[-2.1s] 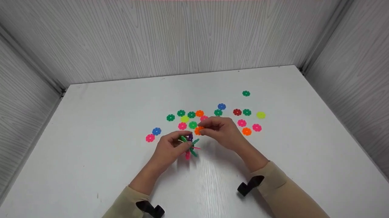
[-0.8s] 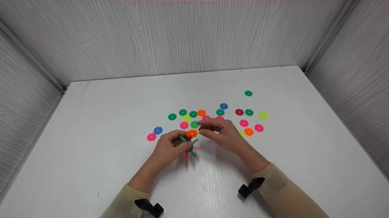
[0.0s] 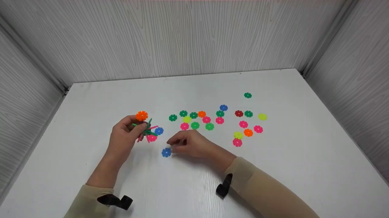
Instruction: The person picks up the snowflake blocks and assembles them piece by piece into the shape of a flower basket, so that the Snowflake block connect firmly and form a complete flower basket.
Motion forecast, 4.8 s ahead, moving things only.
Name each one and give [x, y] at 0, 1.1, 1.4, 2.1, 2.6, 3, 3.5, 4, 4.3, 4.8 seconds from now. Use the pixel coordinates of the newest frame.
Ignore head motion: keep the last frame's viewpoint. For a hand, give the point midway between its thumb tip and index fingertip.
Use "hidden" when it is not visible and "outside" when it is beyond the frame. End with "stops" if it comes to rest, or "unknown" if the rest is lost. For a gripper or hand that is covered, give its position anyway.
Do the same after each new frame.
snowflake block basket assembly: [146, 130] [153, 130] [165, 134] [183, 143] [185, 145] [185, 146] [184, 146] [161, 133] [141, 131] [125, 132]
orange snowflake block: [142, 116] [148, 117] [161, 121] [180, 128] [183, 131] [183, 134] [182, 133] [156, 122] [135, 119] [118, 120]
blue snowflake block: [167, 153] [172, 157] [181, 154] [196, 129] [194, 134] [192, 137] [190, 135] [168, 122] [147, 119] [131, 119]
left hand: [143, 118] [150, 119] [163, 123] [182, 133] [186, 136] [187, 138] [186, 137] [163, 124] [142, 121] [126, 122]
right hand: [167, 144] [168, 155] [178, 150] [194, 125] [191, 128] [190, 131] [189, 130] [185, 127] [169, 129] [148, 135]

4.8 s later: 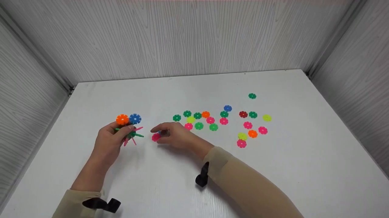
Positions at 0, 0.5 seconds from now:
pink snowflake block: [156, 137] [161, 145]
right hand: [152, 135] [156, 142]

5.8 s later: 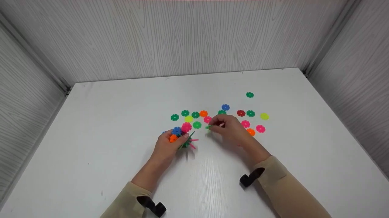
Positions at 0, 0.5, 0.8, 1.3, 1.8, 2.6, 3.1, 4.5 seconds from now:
snowflake block basket assembly: [185, 140] [186, 141] [186, 141] [186, 141] [186, 141] [193, 145] [187, 140] [185, 140]
orange snowflake block: [173, 139] [174, 139] [175, 140] [175, 140] [175, 140] [184, 152] [180, 150] [179, 151]
blue snowflake block: [177, 131] [178, 132] [179, 133] [179, 132] [179, 131] [182, 139] [175, 138] [174, 139]
pink snowflake block: [187, 127] [187, 128] [188, 129] [188, 129] [188, 129] [191, 133] [181, 130] [177, 132]
light green snowflake block: [209, 127] [199, 129] [199, 130] [198, 133] [197, 134] [200, 133] [191, 127] [185, 126]
pink snowflake block: [207, 120] [207, 120] [207, 120] [207, 120] [207, 120] [207, 120] [207, 120] [204, 127]
right hand: [206, 124] [198, 126] [197, 127] [195, 129] [194, 130] [197, 128] [206, 117] [201, 125]

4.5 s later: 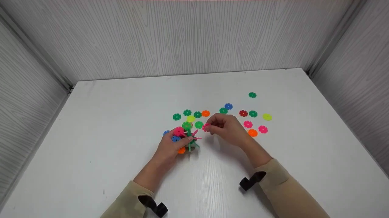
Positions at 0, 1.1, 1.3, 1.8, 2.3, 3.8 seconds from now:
snowflake block basket assembly: [187, 140] [188, 143] [189, 144] [180, 135] [179, 134] [185, 135]
blue snowflake block: [176, 139] [177, 140] [177, 140] [168, 136] [166, 135] [173, 138]
pink snowflake block: [179, 131] [181, 134] [181, 134] [170, 129] [168, 129] [173, 132]
light green snowflake block: [187, 126] [191, 130] [191, 130] [178, 123] [176, 122] [179, 124]
pink snowflake block: [206, 127] [199, 133] [199, 134] [188, 123] [186, 122] [189, 123]
left hand: [186, 131] [189, 132] [189, 132] [178, 125] [174, 124] [182, 126]
right hand: [204, 125] [196, 129] [196, 129] [203, 116] [195, 122] [200, 124]

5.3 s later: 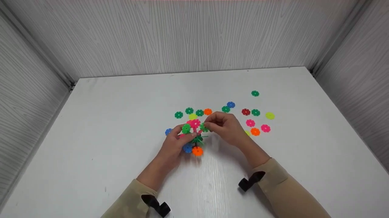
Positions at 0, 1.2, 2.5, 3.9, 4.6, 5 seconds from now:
snowflake block basket assembly: [195, 138] [162, 130] [163, 132] [191, 138] [198, 143] [188, 132]
orange snowflake block: [198, 151] [170, 141] [171, 143] [198, 148] [210, 146] [199, 132]
blue snowflake block: [188, 148] [159, 143] [160, 145] [188, 151] [203, 155] [195, 142]
pink snowflake block: [182, 137] [153, 139] [154, 143] hidden [194, 154] [185, 143]
light green snowflake block: [186, 128] [148, 126] [149, 129] [179, 134] [186, 149] [177, 142]
pink snowflake block: [195, 124] [155, 117] [156, 120] [185, 126] [185, 135] [171, 128]
light green snowflake block: [205, 127] [166, 115] [166, 118] [195, 124] [194, 129] [178, 121]
blue snowflake block: [168, 131] [168, 131] [190, 134] [202, 128] [203, 128] [188, 118]
left hand: [192, 126] [159, 118] [161, 121] [189, 126] [195, 129] [182, 120]
right hand: [202, 122] [189, 118] [184, 134] [198, 126] [199, 124] [199, 119]

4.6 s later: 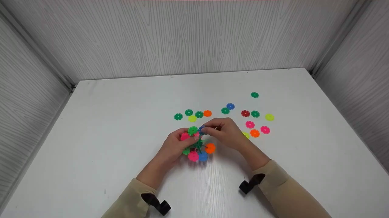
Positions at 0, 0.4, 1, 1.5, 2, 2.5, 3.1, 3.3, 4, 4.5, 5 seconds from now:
snowflake block basket assembly: [198, 145] [187, 133] [173, 126] [183, 132] [192, 138] [193, 139] [193, 140] [192, 141] [200, 121] [193, 127] [195, 135]
orange snowflake block: [210, 148] [199, 134] [186, 123] [195, 128] [205, 136] [206, 139] [206, 142] [205, 142] [211, 125] hidden hidden
blue snowflake block: [203, 157] [194, 144] [183, 134] [193, 139] [201, 146] [202, 148] [201, 151] [201, 151] [203, 131] hidden hidden
pink snowflake block: [193, 156] [185, 145] [174, 137] [185, 143] [193, 150] [193, 151] [191, 154] [191, 153] [195, 132] hidden hidden
light green snowflake block: [186, 151] [177, 144] [166, 137] [177, 143] [184, 149] [185, 150] [185, 152] [184, 152] [188, 127] hidden hidden
pink snowflake block: [185, 137] [171, 130] [157, 125] [168, 131] [178, 136] [179, 137] [179, 137] [179, 136] [189, 117] hidden hidden
light green snowflake block: [193, 131] [177, 122] [162, 117] [173, 123] [182, 128] [183, 129] [184, 130] [184, 130] [197, 110] [188, 132] [189, 144]
blue snowflake block: [202, 130] [188, 120] [172, 112] [181, 118] [191, 125] [193, 125] [194, 128] [193, 127] [207, 110] [200, 130] [200, 141]
pink snowflake block: hidden hidden [197, 138] [201, 135] [203, 126] [201, 127] [198, 131] [198, 132] [210, 116] [203, 129] [202, 136]
left hand: [195, 131] [181, 122] [166, 115] [182, 122] [191, 129] [192, 130] [192, 130] [192, 131] [184, 119] [178, 116] [187, 121]
right hand: [199, 126] [199, 121] [193, 133] [200, 129] [203, 121] [202, 124] [200, 128] [200, 129] [210, 113] [203, 126] [206, 128]

